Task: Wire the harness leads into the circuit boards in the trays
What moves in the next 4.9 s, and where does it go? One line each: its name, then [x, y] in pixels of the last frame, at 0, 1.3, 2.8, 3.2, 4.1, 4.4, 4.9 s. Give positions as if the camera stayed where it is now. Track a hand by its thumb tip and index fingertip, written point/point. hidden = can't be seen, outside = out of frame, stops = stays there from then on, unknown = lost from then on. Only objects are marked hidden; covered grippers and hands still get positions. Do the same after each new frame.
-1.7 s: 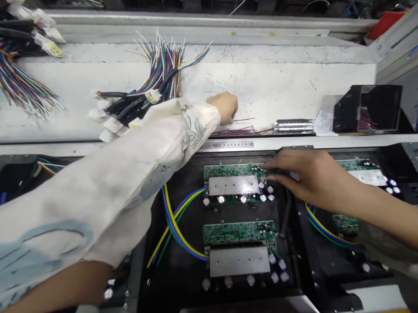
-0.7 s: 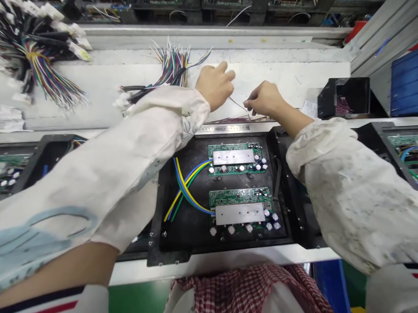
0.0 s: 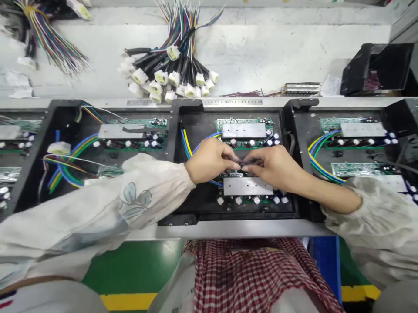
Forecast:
black tweezers: [253, 163] [249, 166] [242, 171] [269, 148] [210, 98] [223, 104] [226, 113]
black-sleeved wire harness with white connector: hidden hidden hidden [179, 36] [173, 57] [165, 76] [168, 84]
left hand: [236, 166]/[240, 165] [229, 169]/[237, 163] [194, 73]/[193, 81] [176, 33]/[181, 34] [197, 88]/[188, 72] [182, 88]/[171, 76] [185, 90]/[171, 82]
right hand: [244, 167]/[241, 167] [242, 171]/[240, 170] [254, 174]/[236, 178] [265, 150]/[252, 150] [193, 116]/[205, 126] [209, 113]/[215, 116] [213, 114]/[216, 117]

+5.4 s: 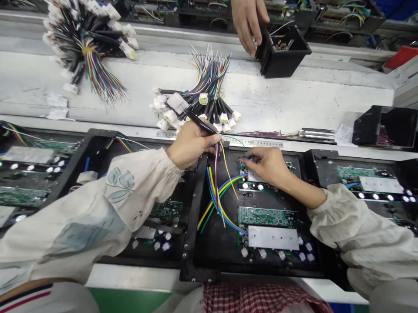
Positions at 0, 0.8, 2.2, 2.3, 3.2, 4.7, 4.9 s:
black-sleeved wire harness with white connector: [208, 129] [214, 125] [216, 127] stops
left hand: [225, 137]/[216, 133] [229, 134]/[226, 132] [230, 136]/[229, 134] stops

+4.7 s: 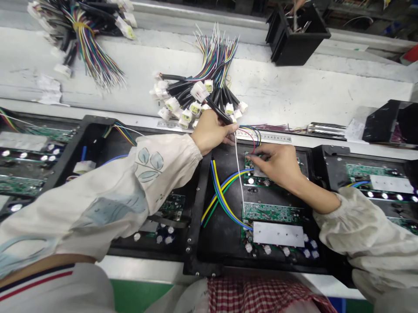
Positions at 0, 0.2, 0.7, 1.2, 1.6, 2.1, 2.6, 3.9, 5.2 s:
black tweezers: [261, 156] [261, 156] [262, 156] [272, 198] [274, 151] [277, 148] [374, 282] [267, 216] [260, 212]
black-sleeved wire harness with white connector: [223, 117] [224, 117] [224, 118] [226, 122] [234, 140] [228, 147] stops
black-sleeved wire harness with white connector: hidden hidden hidden hidden hidden [234, 100] hidden [207, 193] [208, 190]
right hand: [249, 156]/[249, 157] [249, 156]/[250, 157] [250, 156]/[250, 157] [258, 191]/[261, 193] [263, 151]/[263, 151] [271, 154]/[267, 146] [355, 306]/[328, 264] [253, 214]/[253, 209] [247, 210]/[247, 207]

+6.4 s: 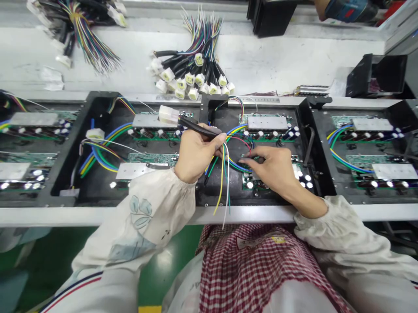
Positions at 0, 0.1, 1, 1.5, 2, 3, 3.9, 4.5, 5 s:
black tweezers: [255, 159] [256, 159] [279, 150] [277, 148] [253, 181] [257, 159] [257, 175] [254, 160] [266, 165]
black-sleeved wire harness with white connector: [206, 132] [206, 132] [204, 133] [205, 132] [208, 131] [211, 134] [211, 135] [216, 141] [227, 173]
left hand: [235, 134]/[220, 136] [234, 135]/[219, 136] [234, 132]/[221, 136] [235, 134]/[220, 137] [230, 132]/[219, 135] [228, 139]/[219, 137] [229, 138]/[221, 139] [230, 144]/[222, 146] [222, 159]/[223, 164]
right hand: [241, 159]/[244, 158] [240, 159]/[244, 158] [267, 147]/[269, 145] [261, 149]/[264, 147] [247, 180]/[249, 175] [243, 157]/[244, 156] [240, 176]/[242, 177] [245, 159]/[245, 161] [260, 162]/[262, 151]

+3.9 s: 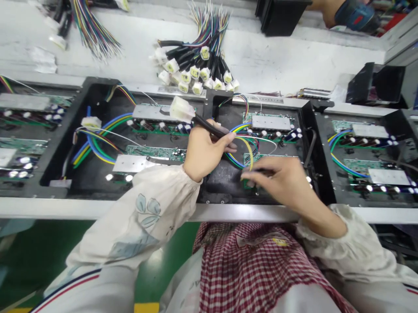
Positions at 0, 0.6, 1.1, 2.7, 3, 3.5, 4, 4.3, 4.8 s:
black tweezers: [261, 173] [258, 159] [270, 164] hidden hidden hidden hidden hidden [295, 106]
black-sleeved wire harness with white connector: [216, 131] [219, 137] [228, 171] [187, 154] [187, 154] hidden hidden hidden hidden
black tray with two circuit boards: [371, 156] [371, 156] [371, 156] [349, 163] [335, 161] [312, 157] [296, 155] [287, 154] [273, 171]
short thin jumper wire: hidden hidden hidden hidden hidden hidden [276, 85] [310, 43] [285, 104]
left hand: [235, 135]/[227, 135] [235, 141]/[228, 142] [227, 155]/[226, 161] [250, 71]/[247, 72] [232, 66]/[234, 70] [273, 96]/[268, 93] [282, 70]/[268, 86] [311, 25]/[280, 60] [284, 108]/[285, 107]
right hand: [244, 174]/[245, 175] [248, 157]/[248, 159] [264, 161]/[266, 151] [304, 179]/[299, 186] [289, 178]/[280, 184] [263, 179]/[254, 185] unknown

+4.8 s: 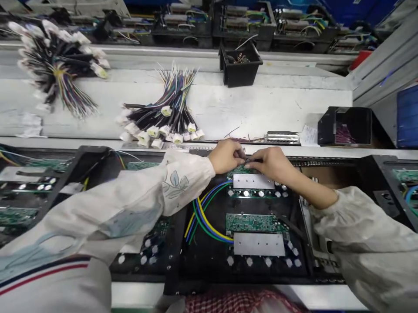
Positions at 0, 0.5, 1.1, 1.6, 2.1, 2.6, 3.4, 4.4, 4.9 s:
black tweezers: [255, 161] [252, 164] [253, 164] [253, 163] [253, 164] [254, 165] [255, 167] [264, 174] [259, 216]
short thin jumper wire: hidden hidden hidden hidden hidden hidden [243, 131] [237, 198] [246, 216]
left hand: [242, 164]/[244, 162] [236, 167]/[241, 164] [236, 167]/[242, 160] [237, 166]/[241, 158] [237, 166]/[241, 158] [241, 142]/[244, 140] [237, 134]/[235, 133] [224, 184]/[227, 191] [242, 220]/[246, 220]
right hand: [245, 166]/[246, 167] [245, 165]/[242, 165] [245, 165]/[244, 166] [246, 166]/[245, 166] [246, 166]/[244, 166] [245, 168]/[244, 169] [246, 168]/[243, 170] [255, 184]/[249, 186] [252, 217]/[248, 216]

